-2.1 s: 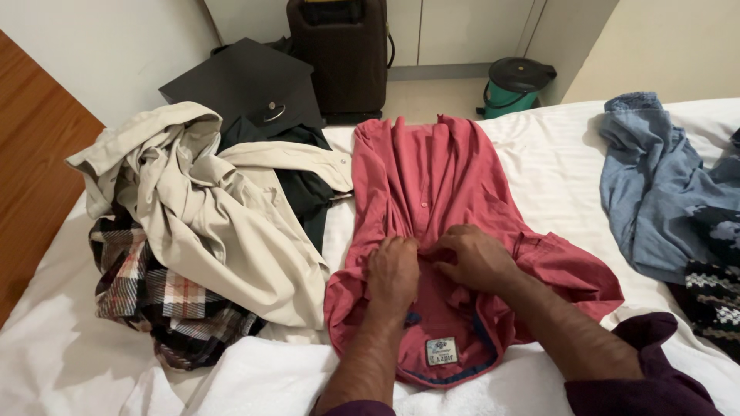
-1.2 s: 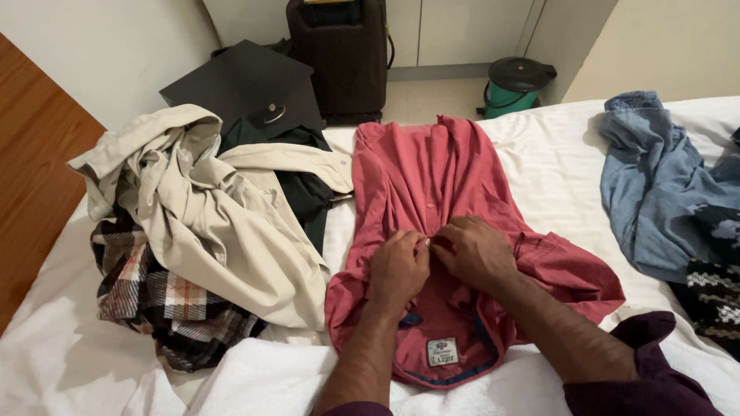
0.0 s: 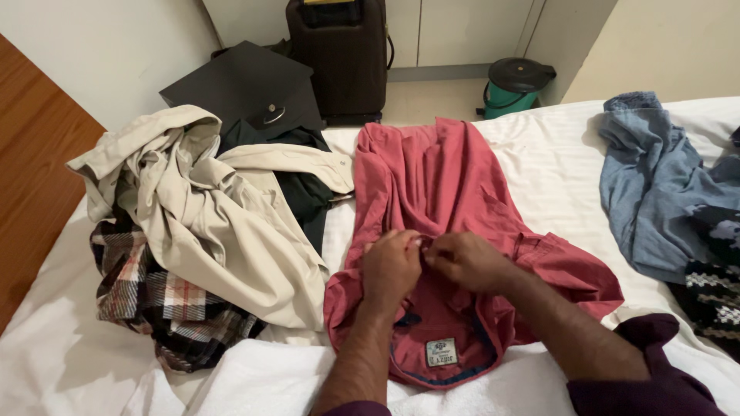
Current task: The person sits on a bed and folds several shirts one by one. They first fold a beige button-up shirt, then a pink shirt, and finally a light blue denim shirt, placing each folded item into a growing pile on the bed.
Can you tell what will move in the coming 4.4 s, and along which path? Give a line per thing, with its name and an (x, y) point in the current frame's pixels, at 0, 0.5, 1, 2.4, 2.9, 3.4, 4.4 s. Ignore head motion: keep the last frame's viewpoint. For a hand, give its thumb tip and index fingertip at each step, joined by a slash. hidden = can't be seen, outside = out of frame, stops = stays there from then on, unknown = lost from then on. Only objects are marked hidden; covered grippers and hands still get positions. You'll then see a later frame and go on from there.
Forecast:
left hand: (416, 240)/(416, 235) (399, 248)/(394, 218) (409, 256)/(410, 229) (426, 249)/(429, 242) (426, 252)/(432, 246) (427, 255)/(430, 247) (432, 256)/(431, 247)
right hand: (433, 261)/(432, 258) (456, 265)/(471, 264) (438, 258)/(439, 225) (441, 250)/(441, 242) (445, 255)/(447, 250) (438, 259)/(441, 250) (442, 247)/(445, 251)

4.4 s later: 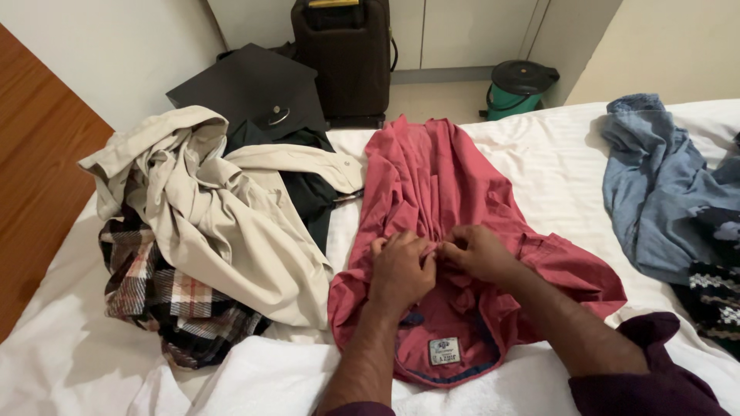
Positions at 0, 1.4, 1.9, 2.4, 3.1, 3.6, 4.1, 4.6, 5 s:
left hand: (433, 257)/(432, 248) (409, 226)/(403, 241) (397, 241)/(392, 230) (426, 250)/(422, 243) (431, 250)/(427, 244) (431, 238)/(430, 238) (436, 242)/(431, 236) stops
right hand: (443, 248)/(446, 253) (453, 225)/(452, 224) (459, 224)/(456, 223) (461, 226)/(451, 223) (442, 246)/(439, 236) (446, 235)/(444, 245) stops

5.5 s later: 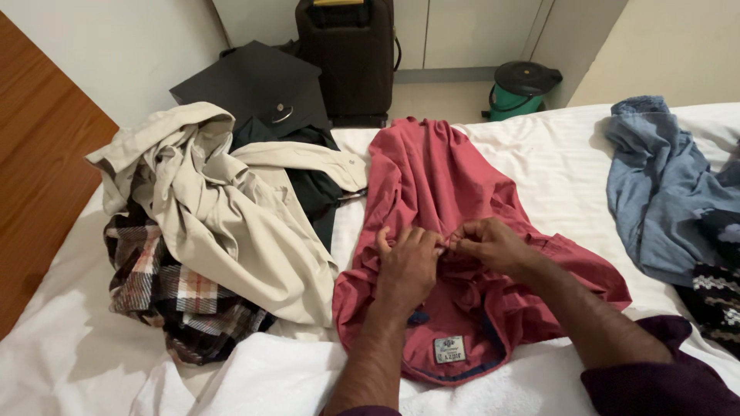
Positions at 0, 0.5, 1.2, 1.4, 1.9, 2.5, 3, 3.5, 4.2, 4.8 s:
pink shirt: (445, 237) (443, 237) (442, 242) (441, 242) (441, 245) (438, 245) (440, 236) (430, 235) (232, 140) (247, 183)
left hand: (439, 249)/(439, 241) (420, 232)/(411, 227) (328, 217)/(322, 197) (326, 218)/(305, 204) (432, 250)/(413, 239) (434, 224)/(424, 220) (464, 255)/(447, 239) (433, 275)/(380, 251) (250, 164)/(191, 175) (418, 187)/(363, 224)
right hand: (455, 244)/(453, 251) (447, 251)/(443, 259) (562, 190)/(564, 194) (570, 186)/(582, 184) (470, 250)/(469, 232) (464, 222)/(466, 218) (482, 212)/(466, 210) (453, 253)/(462, 238) (289, 181)/(315, 121) (397, 208)/(404, 177)

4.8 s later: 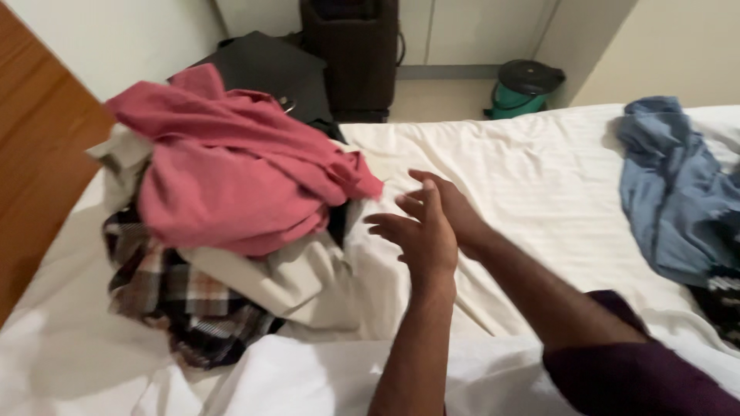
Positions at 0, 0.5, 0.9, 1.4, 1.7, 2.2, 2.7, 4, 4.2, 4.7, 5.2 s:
light blue denim shirt: (673, 196) (673, 196) (697, 174) (684, 184) (558, 193) (481, 212) (463, 222) (468, 202) (465, 197) (454, 224) (452, 222)
left hand: (428, 184)/(368, 221) (602, 247)/(571, 224) (685, 233)/(657, 232) (587, 202)/(596, 210) (454, 189)/(467, 192) (421, 237)/(392, 217) (390, 202)/(385, 218) (471, 250)/(460, 246) (415, 191)/(421, 188) (421, 229)/(416, 231) (368, 250)/(354, 251)
right hand: (405, 205)/(411, 173) (621, 190)/(661, 179) (663, 200)/(705, 192) (602, 179)/(630, 168) (511, 224)/(514, 187) (448, 274)/(443, 248) (485, 287)/(499, 198) (568, 172)/(549, 181) (607, 170)/(586, 177) (501, 189)/(509, 178) (483, 260)/(465, 236)

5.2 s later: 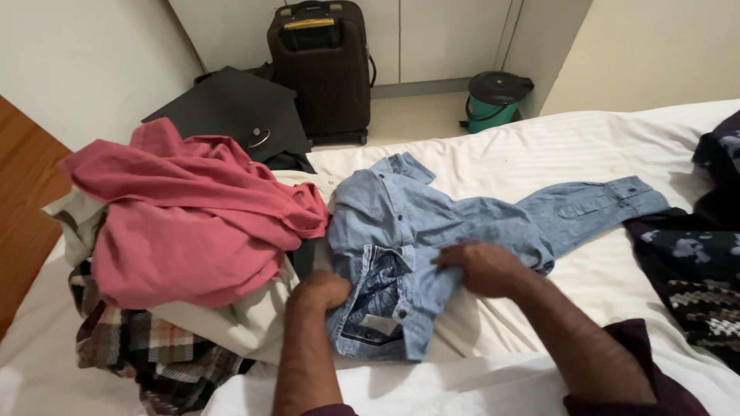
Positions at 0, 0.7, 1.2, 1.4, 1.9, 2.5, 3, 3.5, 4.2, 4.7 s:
light blue denim shirt: (428, 243) (429, 225) (442, 226) (438, 220) (425, 213) (441, 171) (450, 73) (447, 207) (445, 228) (443, 219)
left hand: (343, 281)/(332, 282) (372, 252)/(380, 258) (390, 234)/(419, 234) (382, 234)/(389, 216) (315, 213)/(334, 199) (344, 106)/(347, 116) (334, 124)/(341, 116) (353, 250)/(342, 232) (356, 269)/(345, 263) (449, 292)/(443, 263)
right hand: (454, 282)/(435, 259) (492, 215)/(501, 216) (494, 194)/(456, 204) (510, 182)/(473, 183) (502, 188)/(494, 183) (513, 110)/(502, 105) (554, 93)/(550, 84) (531, 225)/(539, 236) (533, 240)/(545, 219) (446, 279)/(453, 238)

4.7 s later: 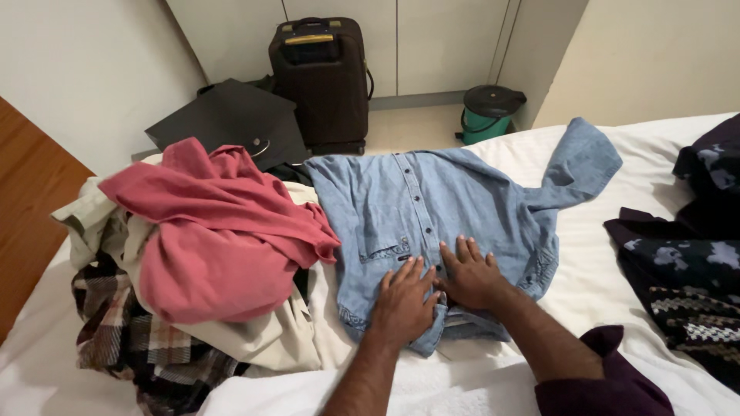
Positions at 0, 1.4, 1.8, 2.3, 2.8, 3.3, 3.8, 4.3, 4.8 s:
pink shirt: (220, 233) (252, 286) (229, 265) (165, 251) (130, 254) (137, 257) (86, 264) (84, 267) (103, 255)
beige button-up shirt: (260, 341) (260, 341) (260, 341) (260, 341) (260, 341) (274, 211) (242, 210) (247, 207) (240, 211)
brown plaid shirt: (145, 344) (145, 344) (145, 344) (145, 344) (145, 344) (141, 385) (104, 398) (110, 399) (113, 397)
dark green garment: (301, 281) (301, 281) (301, 281) (301, 281) (301, 281) (269, 178) (232, 180) stops
left hand: (438, 296)/(433, 268) (309, 241)/(299, 221) (207, 202)/(176, 176) (221, 207)/(168, 163) (279, 197)/(222, 154) (271, 237)/(257, 205) (237, 240)/(212, 210) (287, 248)/(265, 209) (239, 250)/(234, 225)
right hand: (436, 283)/(443, 244) (454, 293)/(446, 272) (453, 287)/(446, 274) (456, 284)/(454, 274) (458, 286)/(454, 270) (456, 288)/(450, 272) (453, 285)/(448, 271) (456, 286)/(450, 272) (455, 288)/(446, 268)

